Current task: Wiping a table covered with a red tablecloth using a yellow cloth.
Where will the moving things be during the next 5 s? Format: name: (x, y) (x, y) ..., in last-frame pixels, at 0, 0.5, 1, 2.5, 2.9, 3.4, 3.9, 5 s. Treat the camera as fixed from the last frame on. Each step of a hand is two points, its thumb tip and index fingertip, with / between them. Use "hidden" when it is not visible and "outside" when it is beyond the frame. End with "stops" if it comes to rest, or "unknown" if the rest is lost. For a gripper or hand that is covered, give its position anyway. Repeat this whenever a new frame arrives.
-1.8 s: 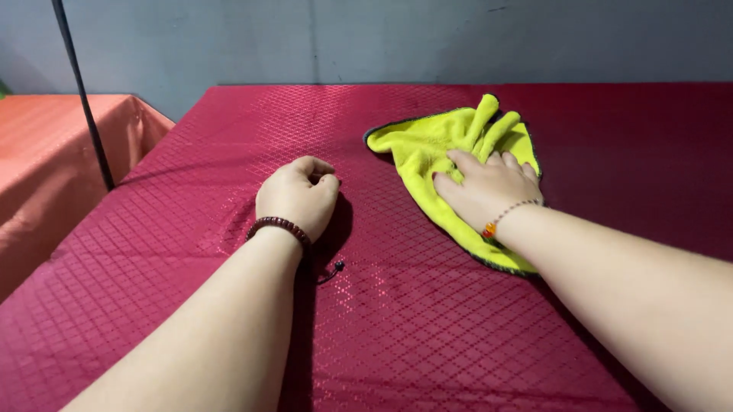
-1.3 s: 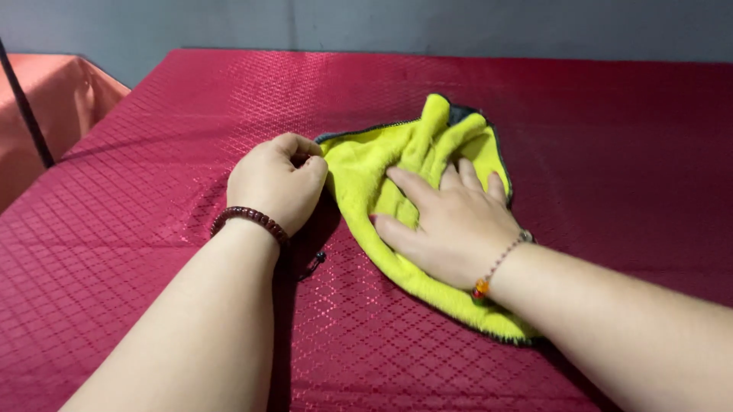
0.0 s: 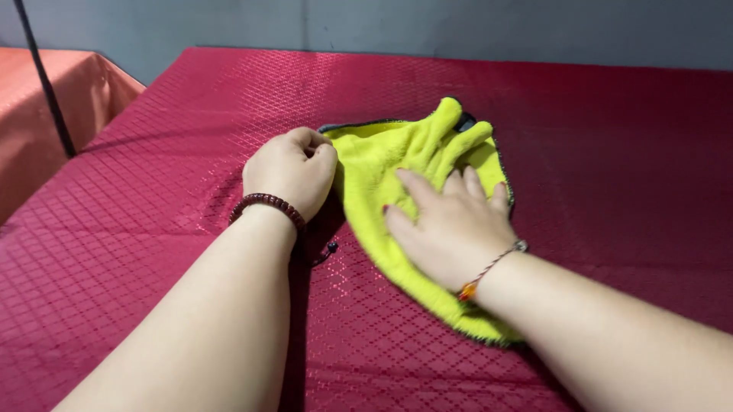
yellow cleaning cloth: (421, 208) (410, 128) (442, 134) (421, 119) (452, 162) (434, 197) (445, 117) (437, 175)
left hand: (326, 149)/(325, 147) (341, 148)/(339, 144) (325, 149)/(324, 145) (326, 153)/(327, 147) (316, 156)/(316, 152) (323, 158)/(326, 152) (324, 148)/(326, 143) (329, 158)/(328, 151)
right hand: (388, 211)/(403, 167) (372, 137)/(384, 101) (425, 136)/(438, 114) (396, 125)/(409, 91) (425, 168)/(445, 135) (391, 211)/(405, 157) (419, 114)/(433, 92) (397, 182)/(409, 139)

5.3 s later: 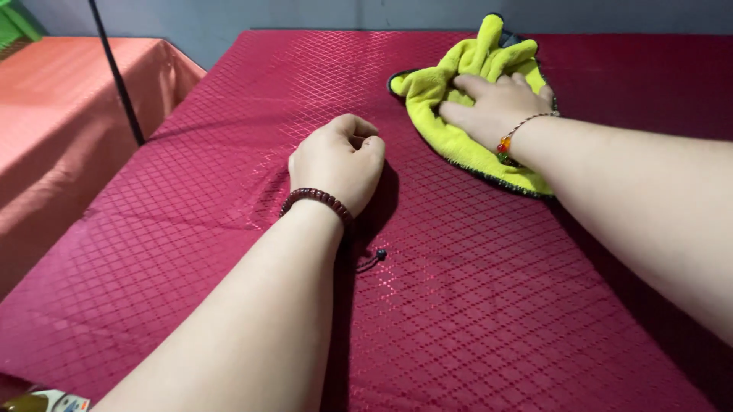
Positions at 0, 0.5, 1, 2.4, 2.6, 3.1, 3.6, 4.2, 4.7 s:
yellow cleaning cloth: (481, 106) (507, 142) (481, 177) (502, 169) (507, 123) (515, 123) (496, 192) (487, 97) (524, 147)
left hand: (373, 140)/(370, 133) (367, 145)/(366, 141) (378, 152)/(376, 149) (368, 147)/(372, 141) (374, 142)/(374, 136) (360, 141)/(362, 137) (365, 146)/(367, 141) (372, 134)/(372, 131) (366, 142)/(367, 137)
right hand: (442, 111)/(460, 79) (478, 147)/(498, 116) (436, 186)/(449, 139) (459, 166)/(477, 126) (460, 123)/(483, 91) (489, 120)/(506, 99) (447, 189)/(472, 143) (449, 97)/(473, 70) (499, 146)/(521, 117)

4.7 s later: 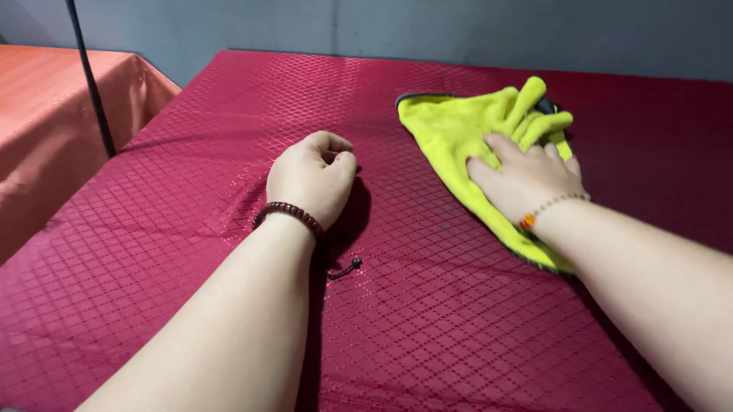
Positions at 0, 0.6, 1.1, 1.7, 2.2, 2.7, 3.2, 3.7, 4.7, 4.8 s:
yellow cleaning cloth: (495, 166) (469, 171) (490, 120) (487, 211) (477, 124) (479, 160) (456, 197) (467, 117) (442, 159) (445, 140)
right hand: (472, 164)/(492, 137) (427, 172)/(448, 134) (472, 122)/(485, 99) (452, 209)/(471, 165) (440, 124)/(462, 98) (455, 162)/(471, 133) (408, 204)/(430, 154) (436, 120)/(454, 90) (393, 163)/(420, 125) (396, 143)/(424, 108)

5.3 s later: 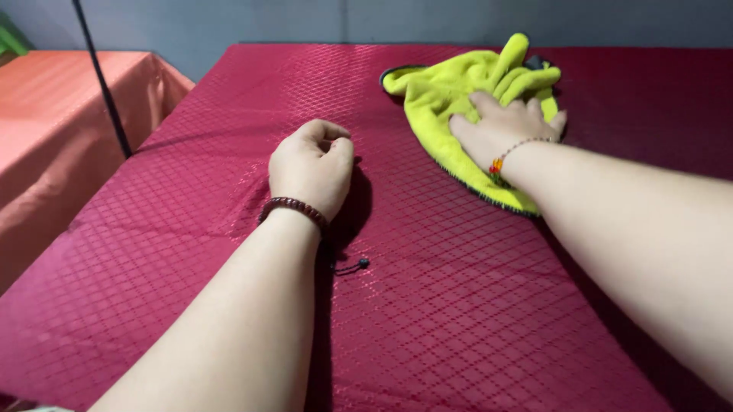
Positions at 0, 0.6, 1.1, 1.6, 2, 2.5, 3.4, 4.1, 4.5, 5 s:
yellow cleaning cloth: (483, 120) (481, 198) (457, 109) (493, 152) (476, 196) (478, 104) (480, 209) (463, 101) (476, 137) (472, 189)
right hand: (454, 121)/(475, 94) (435, 202)/(460, 152) (430, 115)/(435, 88) (477, 155)/(504, 100) (432, 209)/(448, 147) (462, 93)/(484, 54) (434, 211)/(459, 151) (450, 102)/(467, 72) (477, 140)/(496, 109) (427, 203)/(446, 154)

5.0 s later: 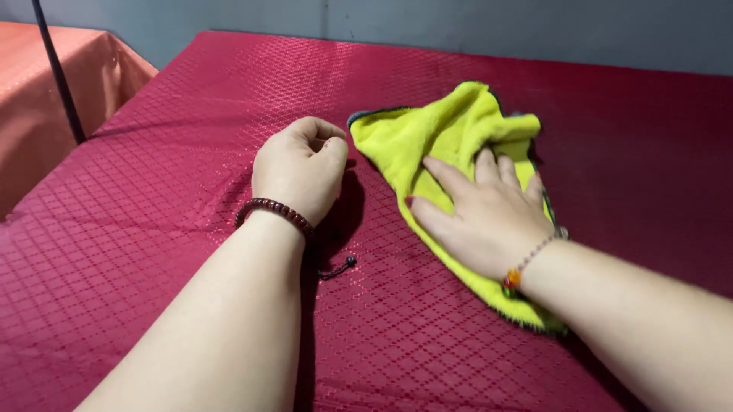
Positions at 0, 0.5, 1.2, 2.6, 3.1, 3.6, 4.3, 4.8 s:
yellow cleaning cloth: (460, 193) (477, 113) (454, 213) (452, 211) (422, 168) (418, 124) (416, 187) (419, 210)
left hand: (336, 142)/(343, 140) (343, 136)/(344, 135) (331, 145)/(332, 144) (363, 141)/(360, 124) (462, 105)/(430, 103) (421, 61)/(392, 60) (403, 174)/(358, 139) (460, 209)/(422, 164)
right hand: (415, 206)/(435, 157) (454, 100)/(474, 88) (404, 218)/(429, 166) (425, 237)/(425, 180) (455, 144)/(443, 105) (461, 100)/(492, 37) (459, 179)/(481, 145) (448, 148)/(440, 107)

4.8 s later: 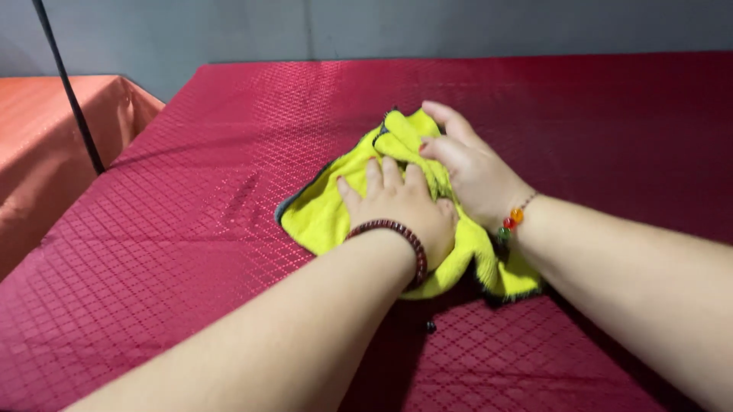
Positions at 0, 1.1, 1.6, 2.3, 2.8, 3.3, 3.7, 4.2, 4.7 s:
yellow cleaning cloth: (408, 208) (399, 157) (402, 208) (401, 155) (401, 144) (396, 180) (405, 230) (405, 166) (409, 145)
left hand: (446, 203)/(407, 164) (389, 153)/(363, 136) (403, 200)/(361, 166) (445, 150)/(403, 112) (426, 140)/(396, 111) (390, 179)/(352, 150) (450, 227)/(406, 182) (453, 165)/(414, 126) (429, 138)/(400, 108)
right hand: (429, 146)/(420, 109) (444, 121)/(461, 87) (436, 185)/(454, 138) (420, 101)/(416, 67) (440, 94)/(459, 56) (464, 159)/(478, 114) (436, 179)/(432, 140) (428, 106)/(419, 84) (439, 87)/(444, 66)

